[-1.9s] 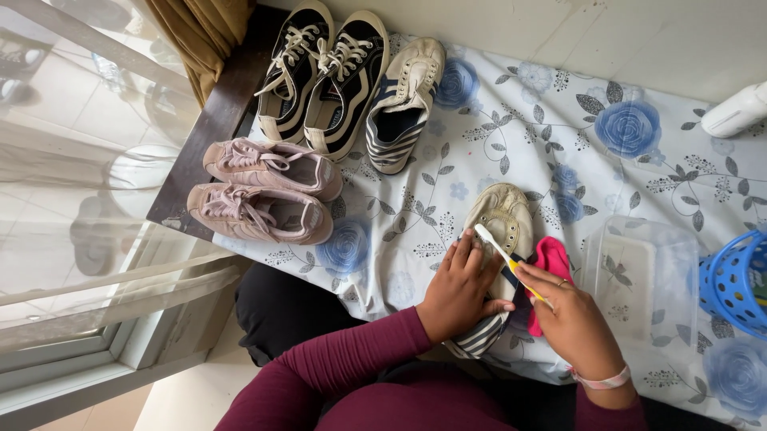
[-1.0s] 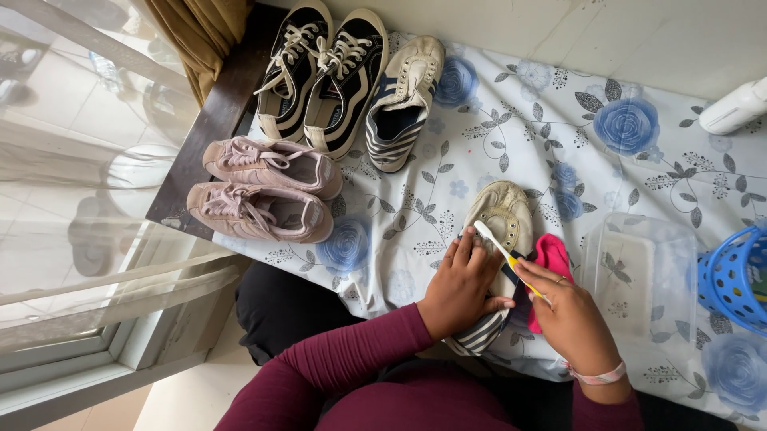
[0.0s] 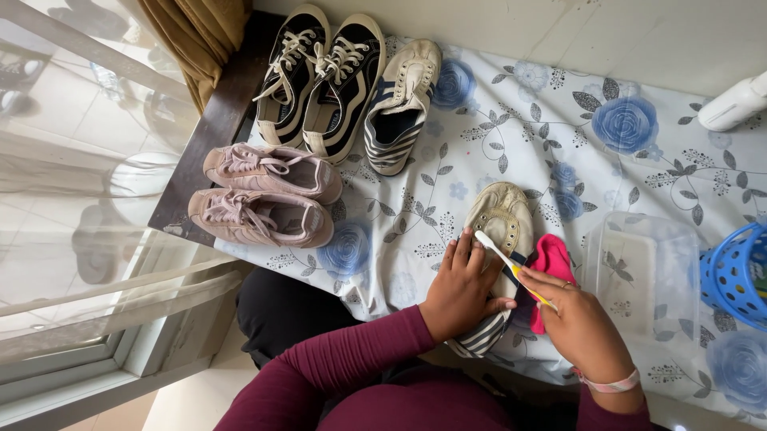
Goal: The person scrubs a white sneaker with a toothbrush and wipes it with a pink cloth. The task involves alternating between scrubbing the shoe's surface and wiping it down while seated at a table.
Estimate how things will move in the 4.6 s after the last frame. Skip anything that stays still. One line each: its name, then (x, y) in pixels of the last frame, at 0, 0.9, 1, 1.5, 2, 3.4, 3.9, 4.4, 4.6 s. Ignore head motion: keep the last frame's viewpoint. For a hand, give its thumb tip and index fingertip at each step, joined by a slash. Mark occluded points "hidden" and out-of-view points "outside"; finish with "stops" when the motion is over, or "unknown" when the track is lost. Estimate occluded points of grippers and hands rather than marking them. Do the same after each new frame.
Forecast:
white and yellow toothbrush: (518, 272) (516, 263) (519, 256) (518, 258) (650, 298) (672, 308) stops
pink cloth: (550, 261) (550, 261) (550, 261) (550, 261) (550, 261) (580, 287) (501, 238) (496, 229) (490, 231)
left hand: (519, 308)/(499, 253) (519, 308)/(500, 251) (518, 309)/(503, 248) (518, 310)/(504, 250) (544, 316)/(536, 253) (554, 283)/(559, 267) (518, 307)/(488, 250) stops
right hand: (549, 307)/(518, 275) (539, 298)/(516, 267) (536, 290)/(517, 259) (530, 290)/(516, 257) (652, 332)/(656, 294) (577, 303)/(602, 268) (498, 234)/(493, 217) (504, 214)/(501, 207) (477, 231)/(483, 215)

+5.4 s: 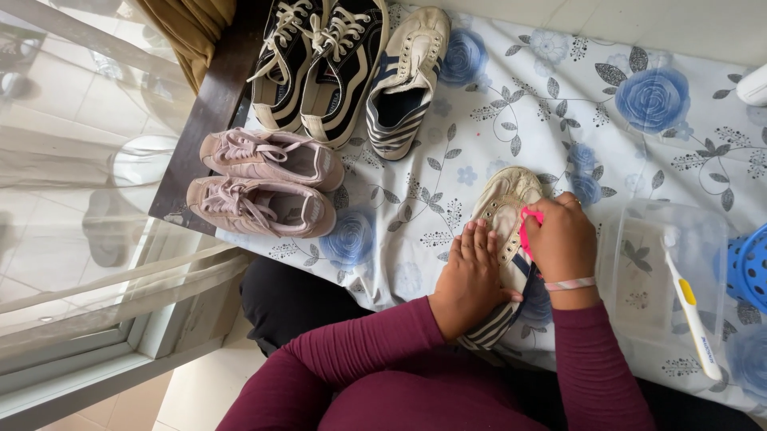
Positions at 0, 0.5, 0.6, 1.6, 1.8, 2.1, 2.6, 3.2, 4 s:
pink cloth: (530, 230) (527, 244) (525, 236) (516, 229) (504, 223) (505, 232) (512, 214) (508, 215) (523, 239)
right hand: (531, 219)/(531, 211) (521, 231)/(519, 224) (521, 222)/(519, 214) (515, 212)/(515, 201) (498, 209)/(494, 201) (490, 221)/(486, 215) (510, 196)/(513, 190) (508, 195)/(512, 191) (528, 221)/(526, 218)

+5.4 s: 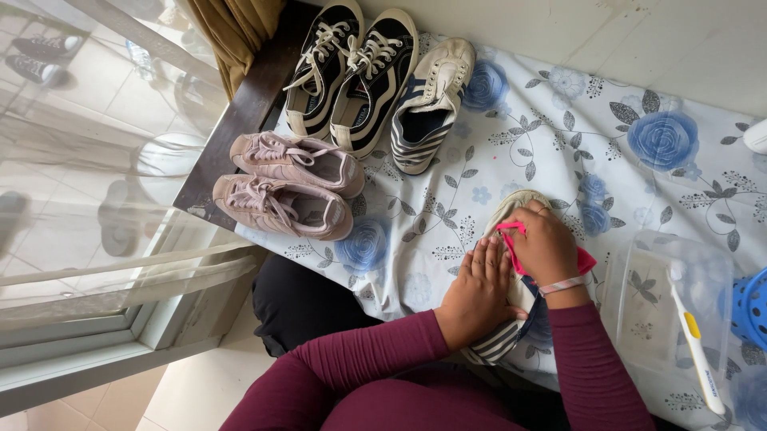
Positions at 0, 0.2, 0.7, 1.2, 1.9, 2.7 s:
pink cloth: (516, 243) (518, 240) (514, 241) (514, 244) (533, 271) (528, 255)
right hand: (505, 229)/(507, 229) (517, 220)/(520, 218) (510, 228)/(514, 224) (506, 233)/(512, 228) (538, 253)/(538, 251) (532, 252)/(536, 248)

